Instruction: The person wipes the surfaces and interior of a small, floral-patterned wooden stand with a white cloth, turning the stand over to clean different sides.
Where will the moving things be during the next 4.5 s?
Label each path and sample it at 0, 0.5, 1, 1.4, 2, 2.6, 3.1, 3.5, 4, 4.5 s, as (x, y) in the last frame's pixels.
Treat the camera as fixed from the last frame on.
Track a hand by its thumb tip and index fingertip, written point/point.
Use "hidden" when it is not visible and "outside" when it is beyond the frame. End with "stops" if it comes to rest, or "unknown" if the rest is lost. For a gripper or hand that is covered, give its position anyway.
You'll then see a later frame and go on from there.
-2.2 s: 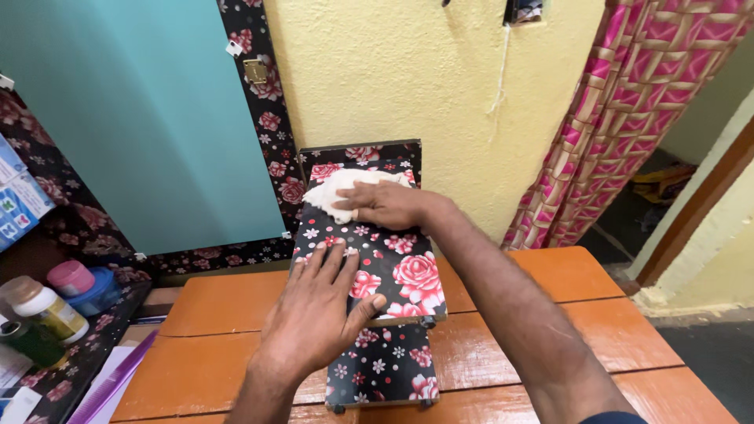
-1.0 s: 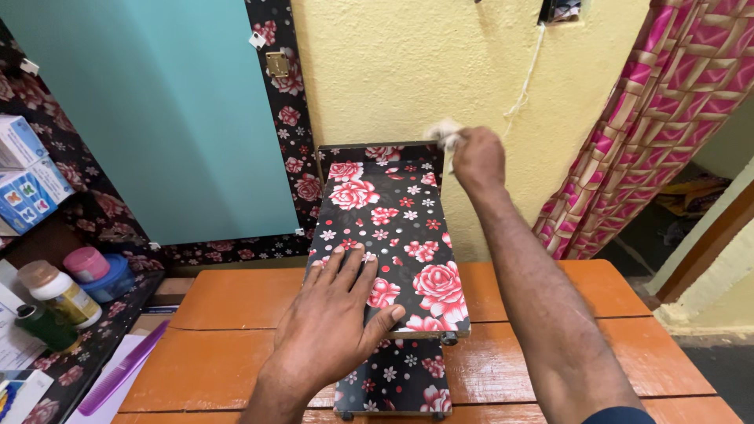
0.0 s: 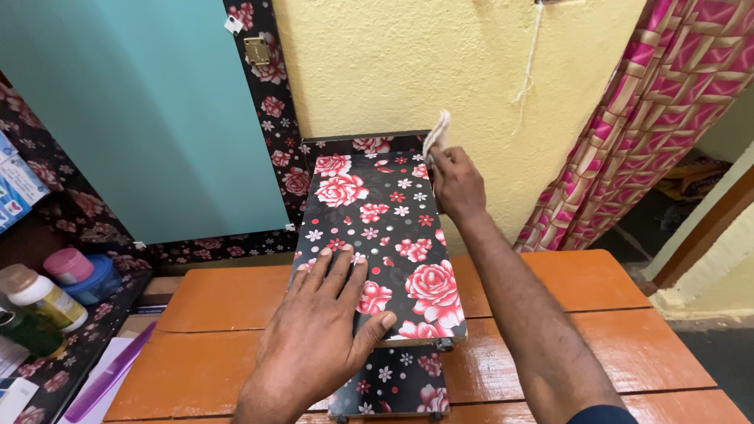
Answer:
floral-patterned wooden stand: (378, 259) (378, 259) (378, 259) (378, 259) (378, 259) (378, 259) (378, 259) (391, 268) (400, 255) (416, 244)
white cloth: (436, 135) (432, 165) (449, 203) (461, 230) (376, 268) (377, 274) (395, 262) (406, 256) (466, 241) (529, 245)
left hand: (390, 315)/(356, 262) (388, 312)/(356, 262) (391, 312)/(359, 263) (390, 317)/(357, 267) (364, 324)/(347, 271) (302, 286)/(292, 255) (327, 337)/(304, 334) (365, 369)/(362, 375) (367, 354)/(375, 344) (375, 337)/(381, 320)
right hand: (434, 165)/(431, 150) (428, 199)/(427, 187) (430, 251)/(429, 248) (465, 219)/(460, 211) (384, 290)/(376, 281) (378, 361)/(343, 284) (412, 339)/(365, 275) (431, 332)/(381, 266) (496, 318)/(449, 242) (513, 288)/(503, 241)

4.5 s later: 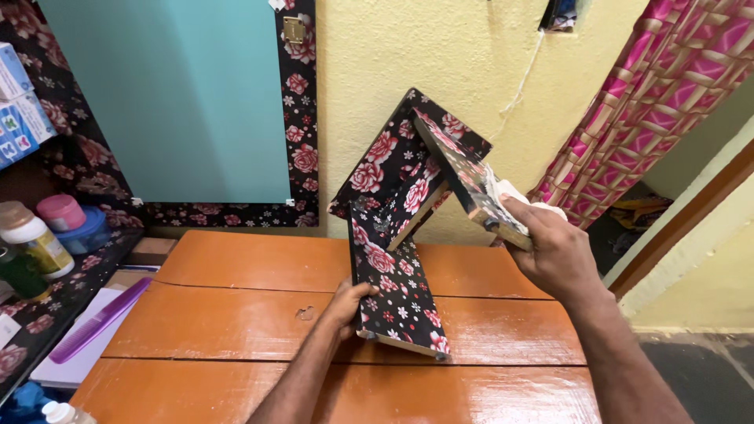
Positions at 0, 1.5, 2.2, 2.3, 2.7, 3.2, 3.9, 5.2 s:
floral-patterned wooden stand: (415, 218) (387, 223) (392, 232) stops
white cloth: (524, 204) (493, 256) (489, 274) (487, 282) (492, 326) (481, 255) (455, 224) (451, 210)
left hand: (375, 291)/(380, 278) (325, 265)/(325, 261) (331, 266)/(322, 261) (329, 267)/(324, 260) (331, 261)/(318, 252) (348, 258)/(334, 215) (357, 261)/(346, 230) (358, 260)/(347, 232)
right hand: (507, 240)/(505, 198) (471, 302)/(485, 290) (463, 317)/(477, 303) (462, 323)/(478, 303) (494, 322)/(491, 303) (459, 286)/(443, 277) (454, 241)/(432, 207) (452, 219)/(456, 212)

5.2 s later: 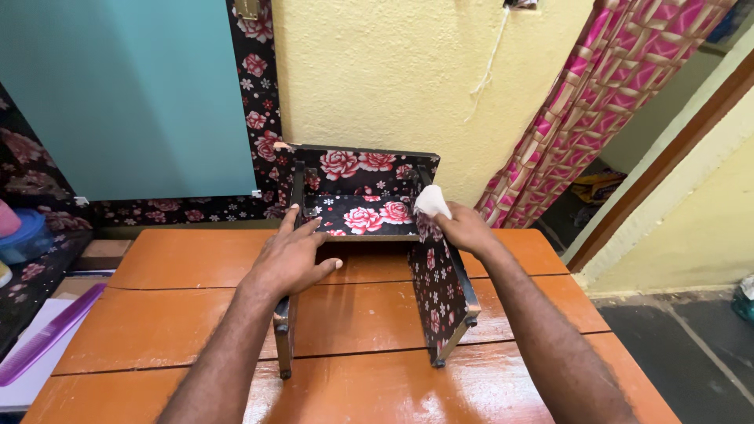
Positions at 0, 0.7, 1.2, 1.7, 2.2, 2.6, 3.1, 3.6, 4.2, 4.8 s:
white cloth: (431, 203) (446, 228) (436, 260) (435, 260) (427, 237) (416, 199) (414, 189) (414, 185) stops
right hand: (434, 213)/(437, 204) (480, 231)/(459, 216) (430, 274)/(433, 243) (437, 272)/(437, 232) (432, 247)/(430, 208) (421, 203)/(418, 172) (419, 193)/(429, 165) (421, 188)/(428, 167) (420, 190)/(426, 169) (421, 193)/(422, 167)

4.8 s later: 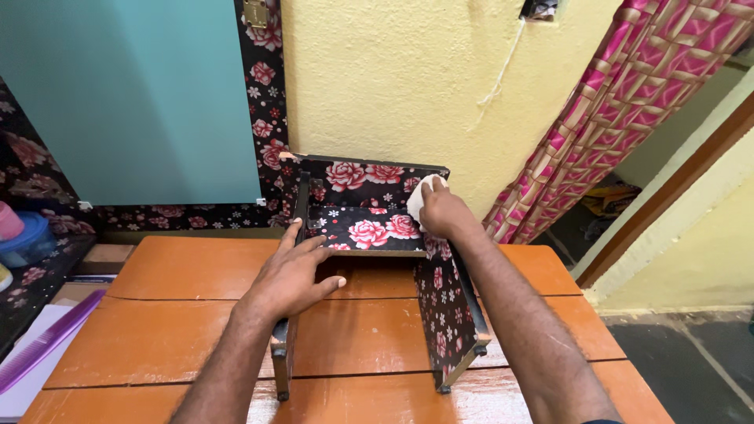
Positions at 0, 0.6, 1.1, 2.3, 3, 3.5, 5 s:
white cloth: (423, 197) (422, 202) (438, 270) (394, 224) (331, 211) (401, 215) (416, 182)
left hand: (339, 285)/(328, 249) (340, 284)/(328, 249) (338, 284)/(326, 250) (334, 277)/(326, 256) (323, 277)/(329, 256) stops
right hand: (428, 207)/(429, 181) (428, 211)/(433, 184) (455, 284)/(456, 245) (372, 239)/(397, 215) (317, 243)/(312, 213) (374, 228)/(398, 212) (398, 217)/(410, 176)

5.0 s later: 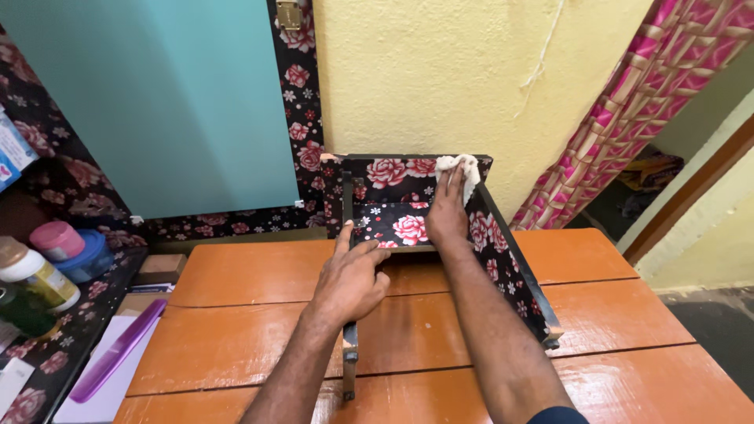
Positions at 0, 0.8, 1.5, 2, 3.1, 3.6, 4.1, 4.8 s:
white cloth: (458, 172) (441, 192) (439, 169) (379, 182) (357, 176) (378, 205) (373, 199) (437, 199)
right hand: (441, 209)/(451, 167) (433, 208)/(439, 196) (428, 180)/(442, 167) (375, 198)/(380, 177) (355, 185)/(351, 170) (387, 206)/(384, 198) (361, 213)/(358, 200) (433, 207)/(439, 204)

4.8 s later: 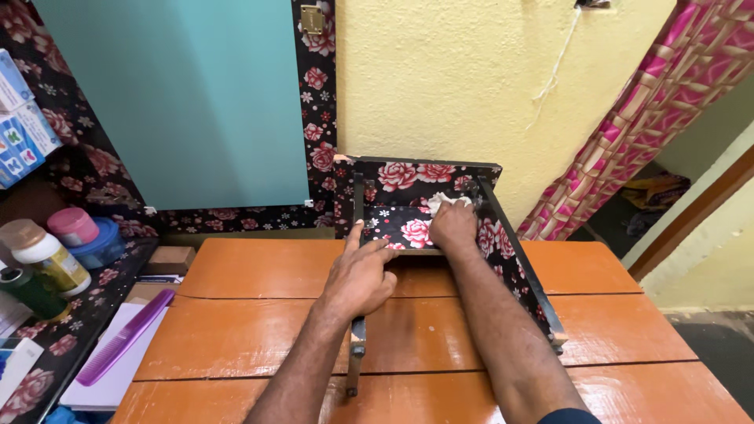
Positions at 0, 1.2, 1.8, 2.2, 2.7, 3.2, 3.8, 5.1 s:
white cloth: (445, 203) (450, 204) (390, 224) (408, 226) (421, 226) (366, 225) (356, 192) (353, 238)
left hand: (385, 276)/(394, 253) (380, 266)/(374, 222) (368, 250)/(350, 223) (366, 252)/(350, 222) (365, 251)/(348, 223) (369, 244)/(349, 223) (372, 249)/(342, 216) (309, 250)/(308, 233)
right hand: (441, 210)/(447, 208) (435, 221)/(442, 203) (373, 246)/(375, 231) (399, 246)/(396, 230) (408, 244)/(414, 227) (374, 248)/(363, 234) (352, 210)/(352, 201) (356, 256)/(343, 238)

